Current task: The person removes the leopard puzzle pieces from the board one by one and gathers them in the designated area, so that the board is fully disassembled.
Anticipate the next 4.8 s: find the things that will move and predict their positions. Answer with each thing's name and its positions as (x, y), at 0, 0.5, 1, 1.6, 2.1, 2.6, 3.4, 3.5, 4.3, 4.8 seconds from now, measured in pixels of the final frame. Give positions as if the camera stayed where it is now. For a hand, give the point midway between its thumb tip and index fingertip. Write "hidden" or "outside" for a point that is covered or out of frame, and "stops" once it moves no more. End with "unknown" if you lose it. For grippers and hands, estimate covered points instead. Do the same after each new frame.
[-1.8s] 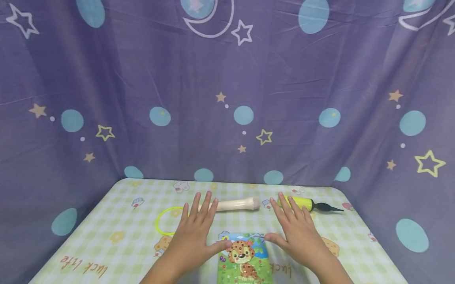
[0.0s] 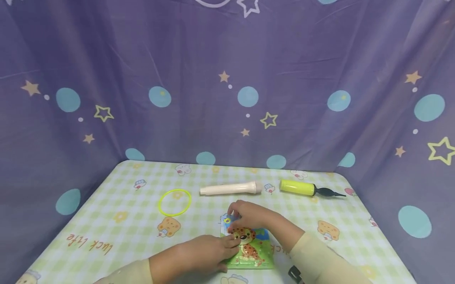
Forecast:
puzzle piece with sky and leopard ear: (231, 225) (232, 224) (230, 223) (233, 218) (270, 208) (278, 220) hidden hidden hidden hidden
right hand: (223, 221) (224, 225) (224, 222) (230, 214) (262, 206) (270, 216) (242, 219) (235, 224) (233, 230) (236, 224)

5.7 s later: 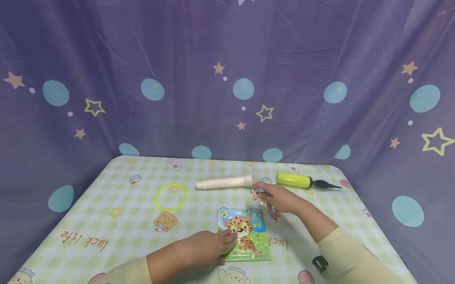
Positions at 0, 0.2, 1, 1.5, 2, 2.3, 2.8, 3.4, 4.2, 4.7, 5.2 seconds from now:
puzzle piece with leopard forehead: (259, 195) (270, 199) (290, 211) stops
puzzle piece with blue sky and leaves: (255, 219) (255, 219) (255, 219) (255, 219) (255, 219) (254, 220) (253, 220) (251, 221) (294, 198) (309, 212) (308, 213)
right hand: (248, 193) (261, 197) (282, 209) (284, 210) (256, 213) (238, 228) (243, 231) (241, 228) (284, 197) (300, 210) (299, 211)

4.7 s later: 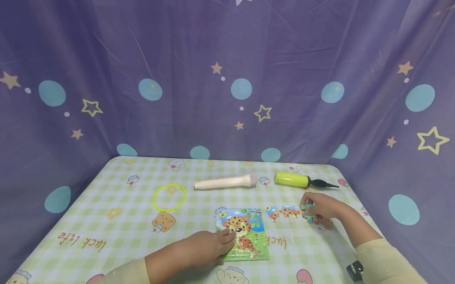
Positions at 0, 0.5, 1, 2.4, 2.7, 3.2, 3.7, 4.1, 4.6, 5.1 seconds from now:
puzzle piece with grass and blue patch: (255, 234) (255, 234) (255, 234) (255, 234) (254, 232) (253, 228) (287, 221) (308, 228) stops
right hand: (298, 209) (297, 210) (277, 205) (243, 236) (243, 238) (247, 230) (279, 218) (301, 222) stops

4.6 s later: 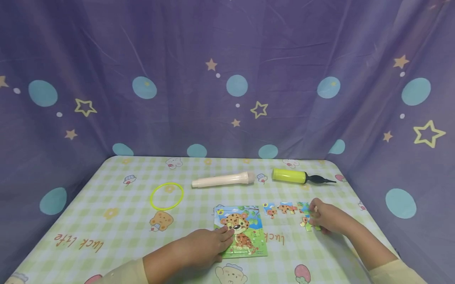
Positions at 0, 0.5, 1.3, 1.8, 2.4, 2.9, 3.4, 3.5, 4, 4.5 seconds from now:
puzzle piece with leopard face: (238, 229) (238, 229) (238, 229) (239, 229) (239, 225) (255, 212) (285, 214) (288, 216) (293, 224) (291, 223)
right hand: (303, 217) (302, 218) (236, 226) (232, 229) (231, 226) (248, 209) (278, 208) (281, 211) (285, 219) (284, 224)

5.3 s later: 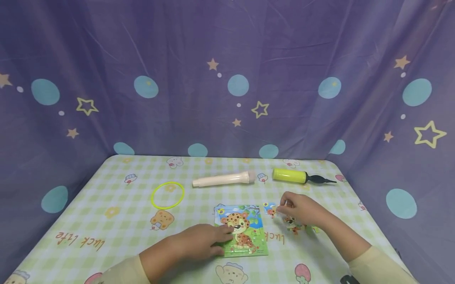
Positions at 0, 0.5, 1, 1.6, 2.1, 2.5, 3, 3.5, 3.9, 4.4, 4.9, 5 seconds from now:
puzzle piece with grass and butterfly: hidden (226, 229) (226, 229) (228, 228) (254, 209) (275, 219) (275, 225) (272, 226) hidden hidden hidden hidden
left hand: (226, 244) (220, 226) (217, 232) (217, 233) (217, 233) (217, 233) (217, 232) (217, 233) (218, 230) (231, 255) stops
right hand: (274, 209) (239, 213) (224, 232) (225, 227) (248, 206) (267, 215) (269, 222) (263, 219) (245, 240) (244, 246) stops

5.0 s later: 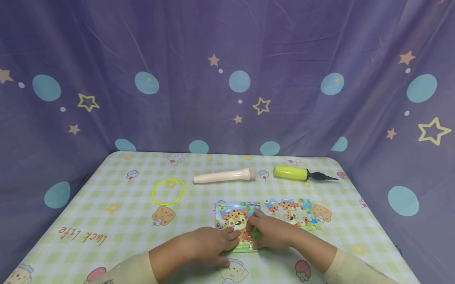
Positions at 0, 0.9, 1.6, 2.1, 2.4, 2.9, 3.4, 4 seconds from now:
green puzzle piece with leopard tail: (252, 239) (255, 235) (304, 230) (321, 244) stops
right hand: (244, 241) (249, 231) (298, 222) (311, 231) (311, 231) (291, 222) (251, 223) (235, 241)

